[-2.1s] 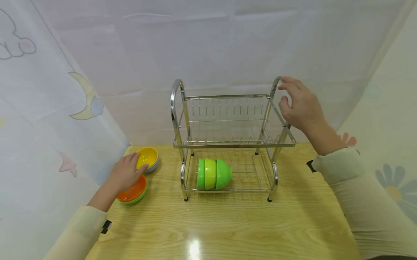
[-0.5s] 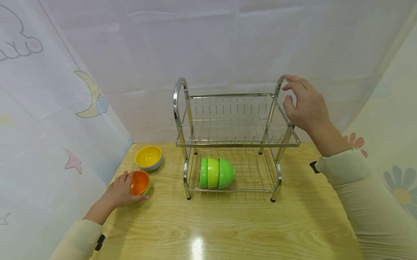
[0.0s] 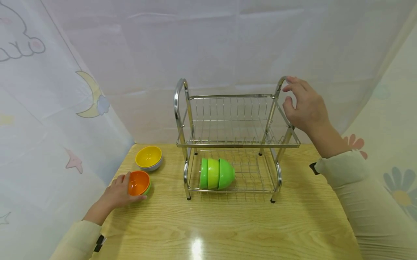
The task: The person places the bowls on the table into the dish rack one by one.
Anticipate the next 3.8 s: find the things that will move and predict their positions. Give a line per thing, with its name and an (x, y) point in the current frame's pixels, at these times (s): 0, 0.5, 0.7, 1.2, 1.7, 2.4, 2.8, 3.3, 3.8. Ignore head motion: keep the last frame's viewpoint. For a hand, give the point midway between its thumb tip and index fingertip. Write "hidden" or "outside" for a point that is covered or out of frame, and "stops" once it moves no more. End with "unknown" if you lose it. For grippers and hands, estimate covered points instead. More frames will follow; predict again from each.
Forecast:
orange plastic bowl: (138, 183) (139, 183) (138, 182) (140, 181) (141, 175) (155, 176) (166, 178) (178, 180) (186, 183)
left hand: (140, 186) (139, 186) (139, 184) (142, 182) (143, 176) (158, 177) (169, 178) (182, 181) (189, 183)

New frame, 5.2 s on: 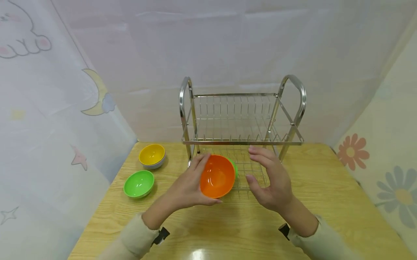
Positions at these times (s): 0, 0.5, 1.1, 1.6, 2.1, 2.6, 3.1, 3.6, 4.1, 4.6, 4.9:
orange plastic bowl: (217, 177) (225, 177) (230, 174) (236, 175) (239, 176) (247, 173) (252, 170) (249, 170) (245, 171) stops
left hand: (221, 178) (229, 178) (233, 174) (237, 174) (237, 173) (229, 171) (217, 167) (207, 143) (203, 115) (198, 96) (199, 89)
right hand: (254, 167) (239, 171) (237, 166) (243, 161) (246, 161) (252, 159) (255, 157) (250, 158) (244, 159) (240, 160) (240, 161)

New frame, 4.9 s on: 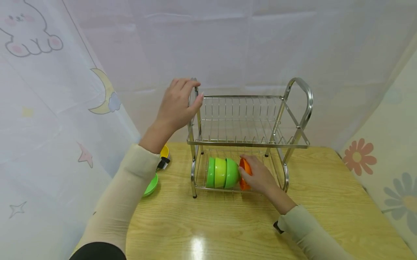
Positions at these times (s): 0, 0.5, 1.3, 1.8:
left hand: (205, 90) (207, 85) (202, 81) (201, 83)

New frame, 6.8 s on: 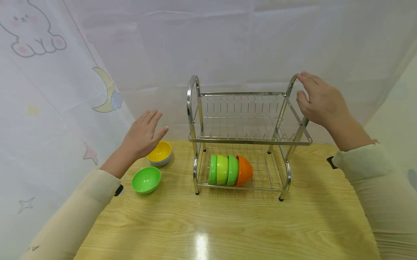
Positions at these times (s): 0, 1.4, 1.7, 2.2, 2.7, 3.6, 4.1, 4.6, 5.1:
left hand: (167, 121) (151, 156) (152, 162) (153, 171) (153, 177) (152, 180) stops

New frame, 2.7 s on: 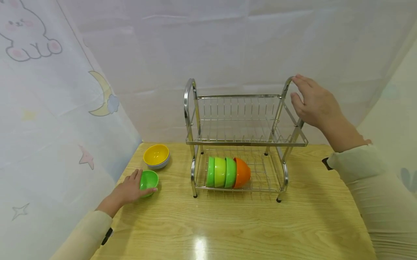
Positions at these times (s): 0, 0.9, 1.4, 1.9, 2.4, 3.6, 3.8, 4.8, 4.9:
green plastic bowl: (148, 182) (148, 181) (148, 181) (148, 181) (149, 180) (154, 174) (155, 174) (162, 171) (163, 171)
left hand: (151, 180) (149, 184) (149, 184) (148, 184) (148, 182) (154, 174) (155, 174) (163, 172) (164, 172)

